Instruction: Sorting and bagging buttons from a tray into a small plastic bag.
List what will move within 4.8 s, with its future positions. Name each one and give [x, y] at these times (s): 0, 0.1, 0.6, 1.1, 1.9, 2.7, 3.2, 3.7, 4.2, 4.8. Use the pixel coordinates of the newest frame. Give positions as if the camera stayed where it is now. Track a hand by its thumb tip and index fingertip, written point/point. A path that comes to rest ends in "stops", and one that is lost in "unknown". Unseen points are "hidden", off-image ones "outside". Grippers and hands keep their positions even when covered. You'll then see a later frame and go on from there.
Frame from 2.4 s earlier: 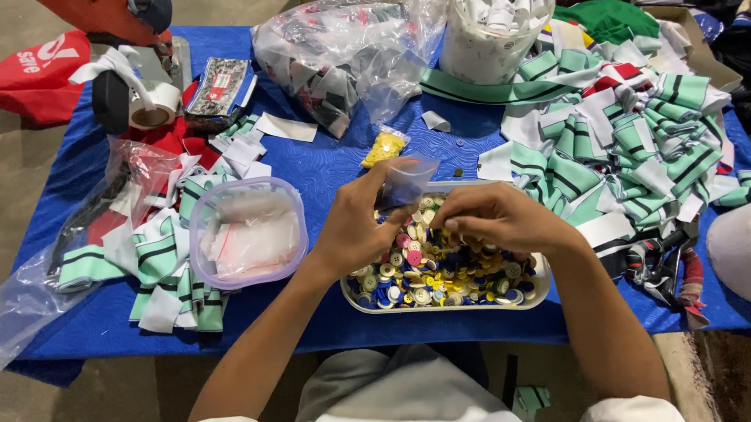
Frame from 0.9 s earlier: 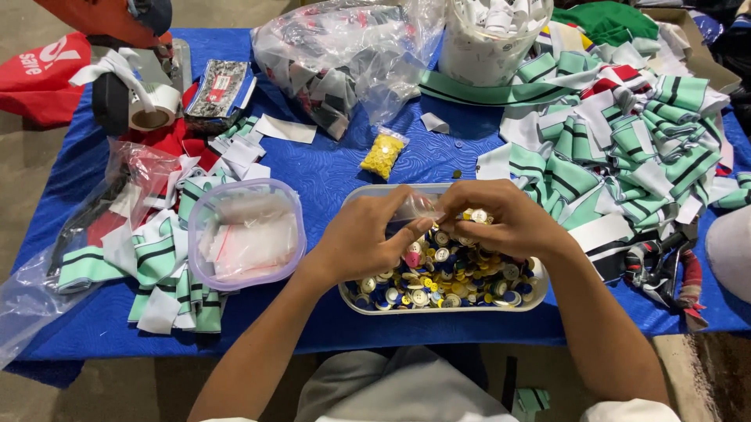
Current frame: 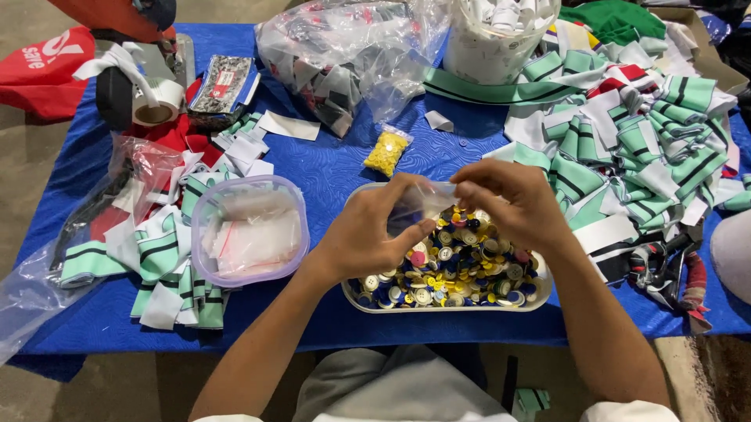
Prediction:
small clear zip bag with blue buttons: [418, 204] [417, 202] [416, 189] [414, 190] [410, 194] [413, 196] [414, 202] [414, 207] [422, 218] [421, 221]
left hand: [431, 224]/[434, 191] [425, 225]/[432, 186] [419, 215]/[427, 171] [423, 216]/[427, 178] [423, 216]/[416, 185] [422, 210]/[424, 181] [434, 220]/[431, 188] [433, 220]/[431, 203] [443, 235]/[435, 207] [442, 240]/[440, 206]
right hand: [465, 192]/[455, 180] [451, 203]/[444, 194] [445, 229]/[426, 217] [443, 247]/[427, 229] [455, 209]/[434, 199] [457, 215]/[437, 204] [457, 217]/[438, 207] [458, 216]/[443, 208] [457, 212]/[445, 208] [460, 205]/[446, 199]

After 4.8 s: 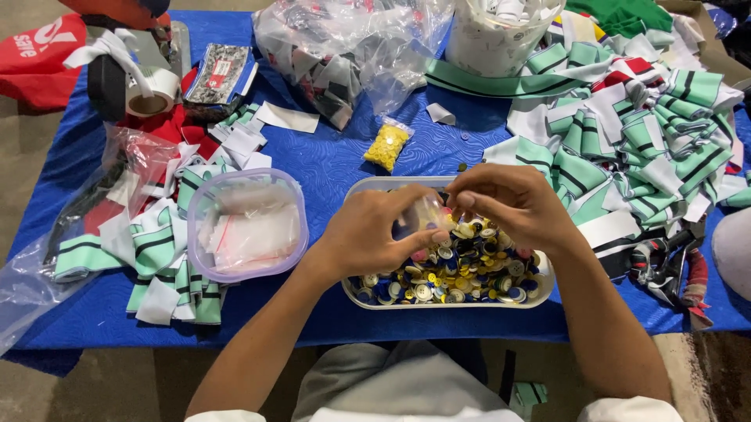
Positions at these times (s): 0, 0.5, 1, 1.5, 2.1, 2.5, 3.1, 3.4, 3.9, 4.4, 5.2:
small clear zip bag with blue buttons: [422, 215] [417, 182] [413, 173] [413, 175] [414, 178] [418, 197] [420, 199] [422, 201] [429, 219] [419, 189] [417, 196]
left hand: [443, 234]/[442, 199] [423, 213]/[431, 141] [426, 205]/[421, 134] [426, 198]/[421, 152] [425, 197]/[420, 147] [437, 216]/[431, 183] [436, 215]/[434, 185] [438, 219]/[437, 188] [439, 243]/[448, 207] [433, 213]/[429, 155] [438, 222]/[432, 172]
right hand: [462, 198]/[448, 191] [436, 235]/[428, 227] [444, 275]/[434, 243] [448, 210]/[427, 201] [452, 220]/[427, 200] [453, 222]/[434, 215] [456, 222]/[450, 225] [462, 208]/[451, 208] [453, 217]/[448, 210] [433, 240]/[427, 235] [451, 227]/[431, 216]

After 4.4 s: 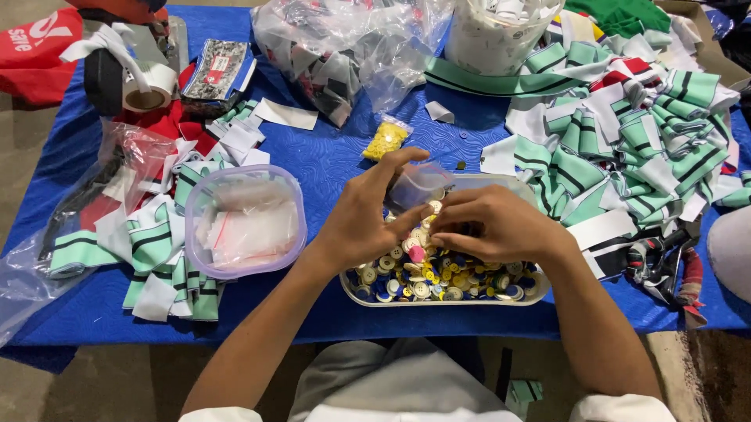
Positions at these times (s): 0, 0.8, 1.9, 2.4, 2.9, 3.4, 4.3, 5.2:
small clear zip bag with blue buttons: [418, 186] [416, 194] [416, 196] [417, 196] [417, 197] [420, 198] [422, 208] [416, 178]
left hand: [432, 211]/[428, 153] [436, 220]/[431, 170] [437, 214]/[429, 177] [437, 215]/[430, 178] [437, 212]/[429, 178] [435, 215]/[431, 184] [437, 224]/[437, 190] [425, 208]/[420, 163]
right hand: [431, 238]/[426, 233] [449, 225]/[430, 215] [456, 208]/[434, 197] [455, 209]/[434, 199] [456, 215]/[435, 203] [455, 207]/[438, 206] [457, 206]/[450, 191] [447, 209]/[429, 203]

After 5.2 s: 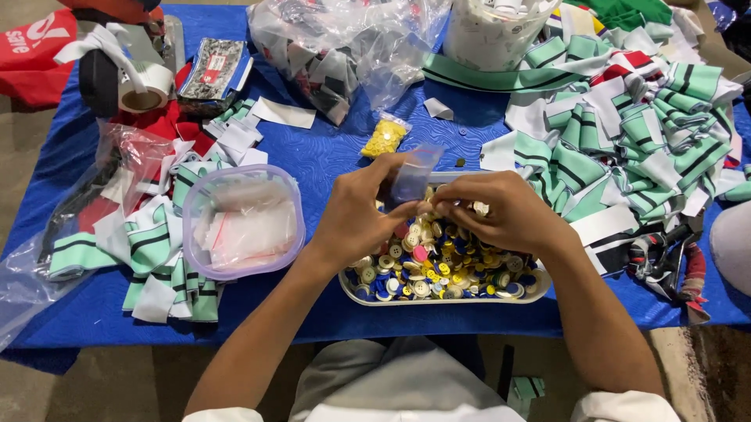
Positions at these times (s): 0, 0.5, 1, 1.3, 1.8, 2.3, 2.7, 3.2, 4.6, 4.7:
small clear zip bag with blue buttons: [414, 176] [410, 181] [408, 182] [414, 183] [400, 178] [406, 182] [407, 184] [405, 184] [412, 194] [410, 184]
left hand: [423, 206]/[418, 161] [422, 208]/[419, 168] [422, 201]/[426, 166] [426, 205]/[429, 166] [424, 196]/[417, 142] [425, 196]/[422, 159] [426, 197]/[426, 158] [425, 196]/[425, 161] [433, 216]/[432, 176] [431, 215]/[431, 158]
right hand: [445, 207]/[428, 201] [440, 237]/[421, 225] [452, 206]/[435, 196] [455, 199]/[437, 188] [451, 205]/[432, 193] [442, 219]/[422, 214] [441, 233]/[418, 225] [456, 209]/[431, 195] [446, 213]/[439, 213] [436, 227]/[428, 219]

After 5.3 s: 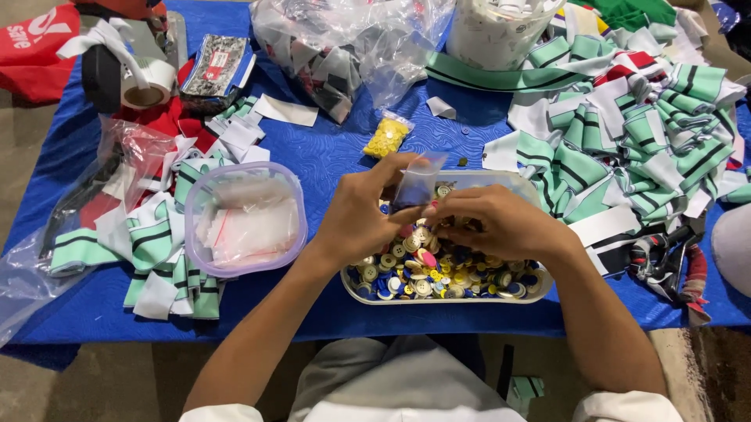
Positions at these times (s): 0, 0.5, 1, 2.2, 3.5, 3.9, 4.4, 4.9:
small clear zip bag with blue buttons: [418, 182] [415, 184] [413, 180] [416, 188] [414, 186] [424, 206] [421, 191] [421, 191]
left hand: [427, 214]/[428, 161] [433, 212]/[427, 159] [430, 204]/[425, 150] [432, 207]/[432, 159] [433, 202]/[422, 169] [436, 224]/[441, 188] [432, 203]/[430, 179] [433, 202]/[431, 179]
right hand: [442, 236]/[424, 222] [451, 208]/[436, 195] [463, 201]/[440, 192] [460, 199]/[433, 182] [457, 199]/[445, 193] [453, 202]/[441, 190] [437, 250]/[440, 228] [451, 260]/[420, 238]

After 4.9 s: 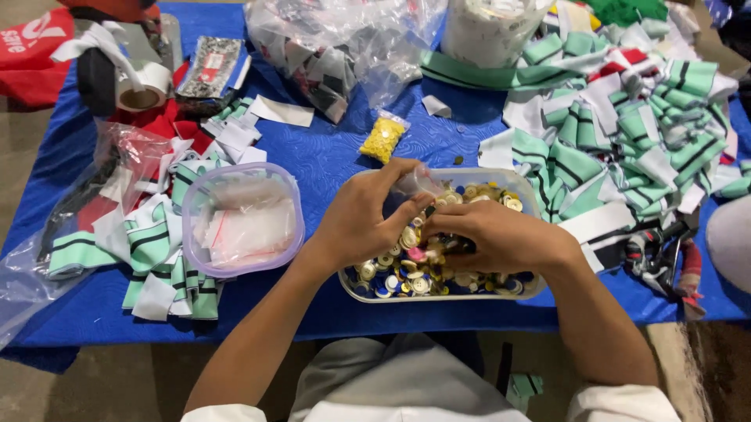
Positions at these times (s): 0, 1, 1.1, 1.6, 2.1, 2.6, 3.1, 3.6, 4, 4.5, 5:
small clear zip bag with blue buttons: [415, 189] [414, 191] [414, 192] [414, 191] [418, 205] [416, 196] [410, 172] [410, 177] [411, 178] [403, 184] [407, 193]
left hand: [428, 200]/[425, 177] [426, 203]/[426, 179] [425, 204]/[424, 179] [427, 203]/[428, 177] [436, 223]/[434, 185] [431, 211]/[429, 171] [417, 189]/[414, 143] [423, 200]/[421, 157] [424, 196]/[422, 158] [424, 197]/[423, 153] [429, 198]/[422, 179]
right hand: [447, 258]/[416, 236] [452, 203]/[429, 187] [452, 202]/[429, 190] [448, 207]/[436, 203] [454, 197]/[440, 184] [463, 184]/[447, 161] [447, 220]/[422, 211] [441, 227]/[421, 211] [443, 202]/[425, 203] [448, 206]/[433, 199] [447, 201]/[436, 199]

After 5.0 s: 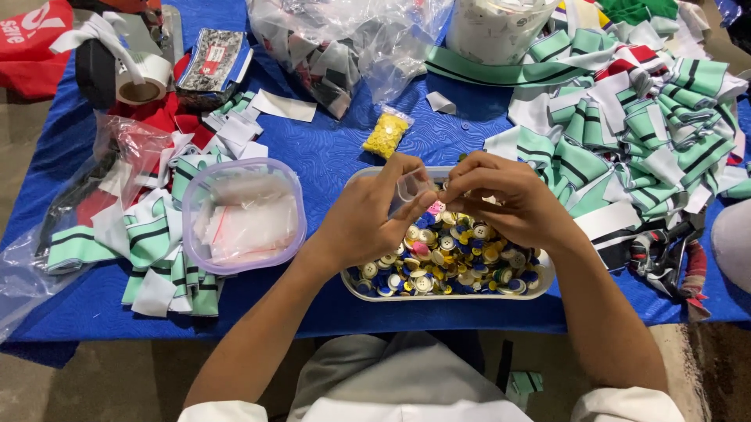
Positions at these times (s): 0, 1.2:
small clear zip bag with blue buttons: [412, 191] [429, 200]
left hand: [435, 197]/[428, 177] [436, 233]/[442, 188]

